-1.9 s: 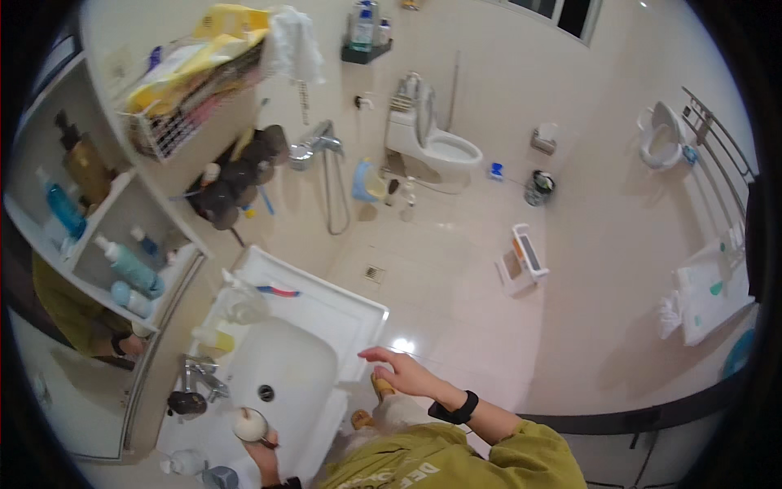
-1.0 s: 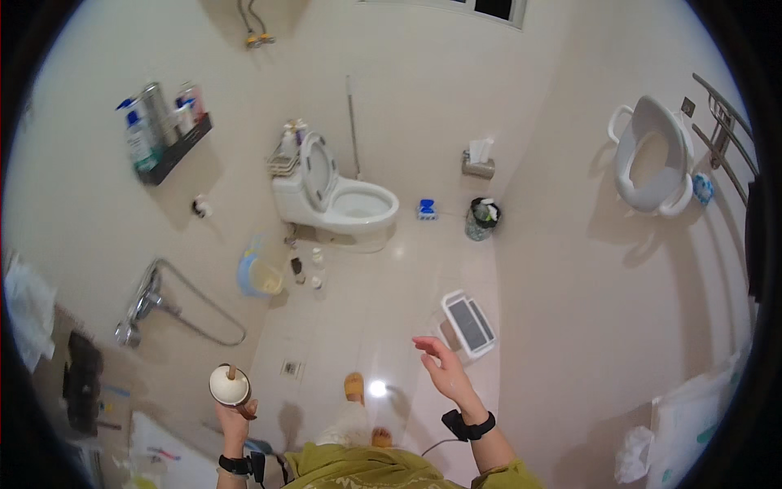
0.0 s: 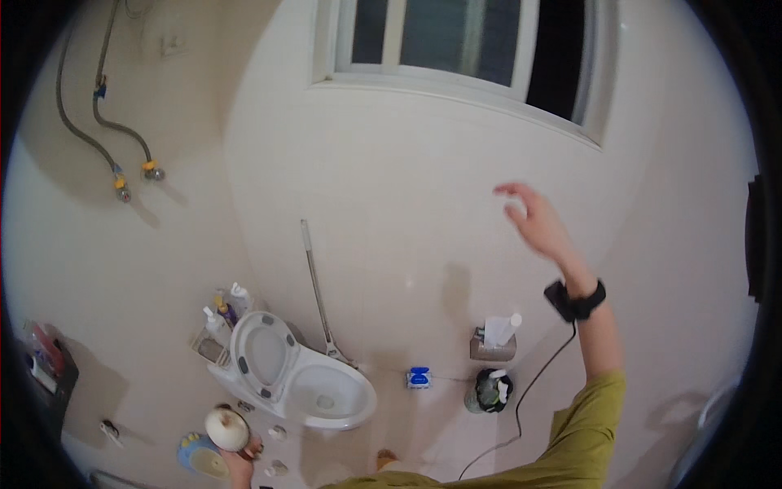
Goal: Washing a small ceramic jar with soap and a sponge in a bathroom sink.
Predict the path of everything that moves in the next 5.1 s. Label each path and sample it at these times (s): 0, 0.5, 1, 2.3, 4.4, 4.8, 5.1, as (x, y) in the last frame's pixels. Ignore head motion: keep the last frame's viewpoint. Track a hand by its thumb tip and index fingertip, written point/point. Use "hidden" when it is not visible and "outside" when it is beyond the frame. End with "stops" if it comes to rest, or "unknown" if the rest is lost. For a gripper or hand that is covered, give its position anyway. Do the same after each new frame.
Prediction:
cream bottle with brown band and strap: (227, 429) (243, 385) (249, 363) (267, 335) hidden hidden hidden
white-framed sliding window pane: (458, 39) (453, 35) (460, 37) (524, 62) hidden hidden hidden
left hand: (252, 436)/(239, 424) (258, 404)/(252, 398) (263, 347)/(254, 343) (294, 341)/(275, 335) unknown
right hand: (513, 208)/(505, 191) (403, 62)/(402, 61) (391, 52)/(394, 51) (450, 45)/(441, 34) unknown

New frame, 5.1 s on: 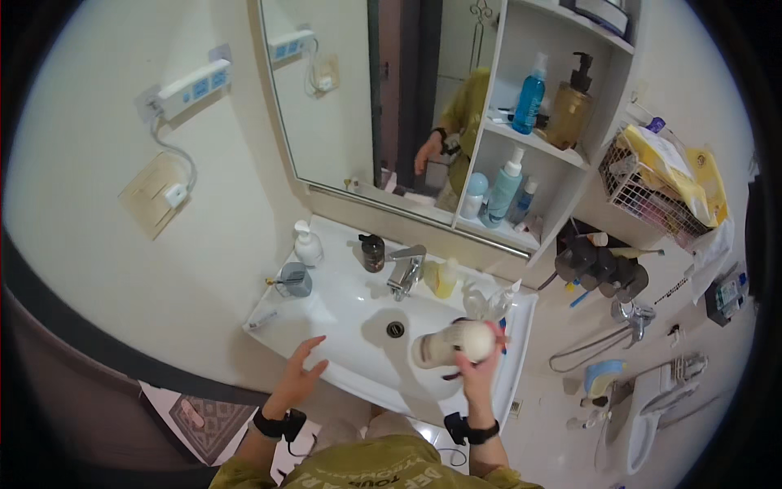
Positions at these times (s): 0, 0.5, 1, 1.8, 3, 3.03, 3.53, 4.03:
cream bottle with brown band and strap: (456, 344) (410, 333) (416, 314) (415, 312) (409, 313) (403, 317) (414, 328) (399, 323)
left hand: (329, 362)/(325, 338) (336, 320)/(346, 307) (340, 316)/(353, 302) (350, 314)/(362, 299) (343, 303)/(353, 287) (340, 306)/(350, 291) (331, 299)/(345, 282) (338, 309)/(352, 293)
right hand: (441, 358)/(461, 329) (404, 337)/(432, 321) (408, 318)/(447, 307) (406, 317)/(438, 303) (401, 317)/(432, 303) (398, 321)/(430, 307) (402, 325)/(434, 311) (394, 325)/(422, 308)

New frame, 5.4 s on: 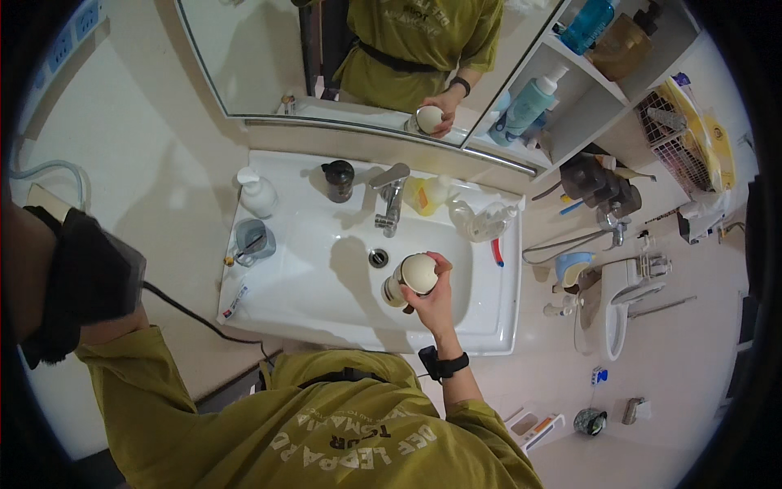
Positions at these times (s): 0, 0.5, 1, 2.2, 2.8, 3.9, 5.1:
cream bottle with brown band and strap: (412, 279) (431, 262) (423, 261) (376, 267) (350, 270) (281, 223) (385, 278)
right hand: (407, 284)/(433, 254) (417, 277)/(448, 247) (416, 278)/(449, 250) (390, 259)/(391, 238) (372, 245)/(366, 241) (266, 174)/(267, 196) (425, 250)/(407, 251)

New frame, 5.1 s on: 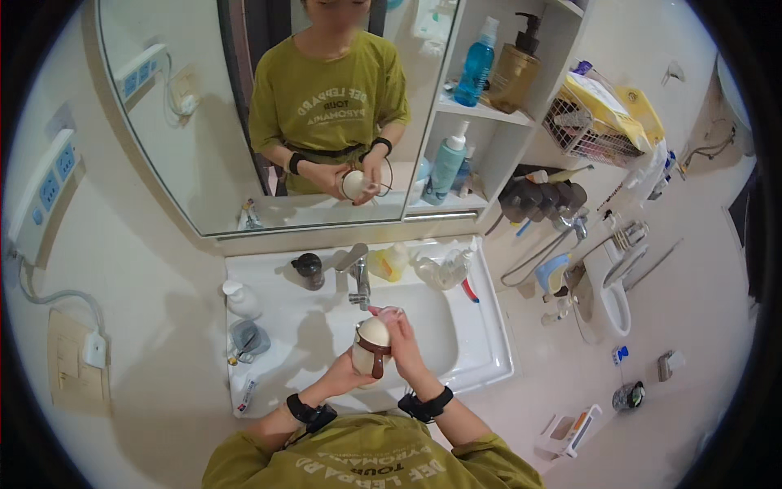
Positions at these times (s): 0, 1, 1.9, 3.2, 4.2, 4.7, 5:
cream bottle with brown band and strap: (371, 346) (364, 345) (359, 347) (358, 340) (350, 342) stops
left hand: (377, 381)/(375, 351) (366, 374)/(355, 348) (365, 374)/(366, 355) (359, 369)/(350, 333) (352, 370)/(342, 337) stops
right hand: (397, 313)/(383, 318) (385, 323)/(378, 320) (375, 319)/(370, 316) (390, 319)/(379, 324) (380, 320)/(370, 325) (379, 321)/(370, 324) (369, 313)/(361, 319)

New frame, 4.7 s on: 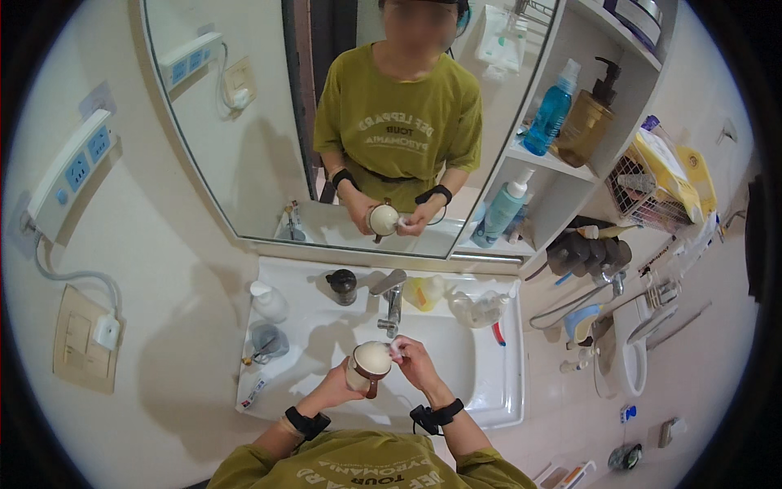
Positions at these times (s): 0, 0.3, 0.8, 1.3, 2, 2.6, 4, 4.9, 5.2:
right hand: (402, 350)/(392, 352) (393, 341)/(384, 345) (391, 338)/(384, 344) (395, 334)/(386, 339) (399, 333)/(392, 344) (399, 333)/(391, 342) (399, 338)/(393, 344) (403, 335)/(398, 335) (394, 339)/(392, 340)

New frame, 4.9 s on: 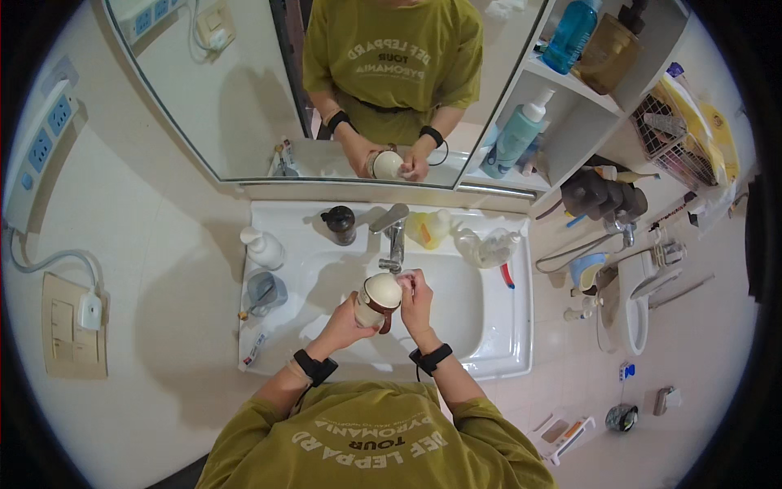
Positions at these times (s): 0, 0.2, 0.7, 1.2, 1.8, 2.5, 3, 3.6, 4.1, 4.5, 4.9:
cream bottle with brown band and strap: (378, 300) (375, 299) (377, 305) (381, 309) (388, 315) (383, 304) (381, 316) (345, 315) (346, 309) (345, 308) (365, 303)
left hand: (378, 328)/(366, 299) (376, 328)/(363, 300) (372, 329)/(362, 300) (379, 335)/(376, 301) (382, 348)/(390, 321) (384, 332)/(374, 303) (378, 352)/(387, 325) (341, 340)/(330, 313) (347, 336)/(334, 313) (346, 335)/(332, 312) (364, 329)/(352, 305)
right hand: (408, 277)/(403, 278) (398, 281)/(397, 283) (403, 280)/(401, 293) (396, 278)/(384, 293) (397, 280)/(387, 297) (387, 288)/(386, 283) (389, 291)/(380, 294) (387, 221)/(384, 223) (392, 277)/(387, 276) (383, 279)/(381, 280) (391, 281)/(383, 281)

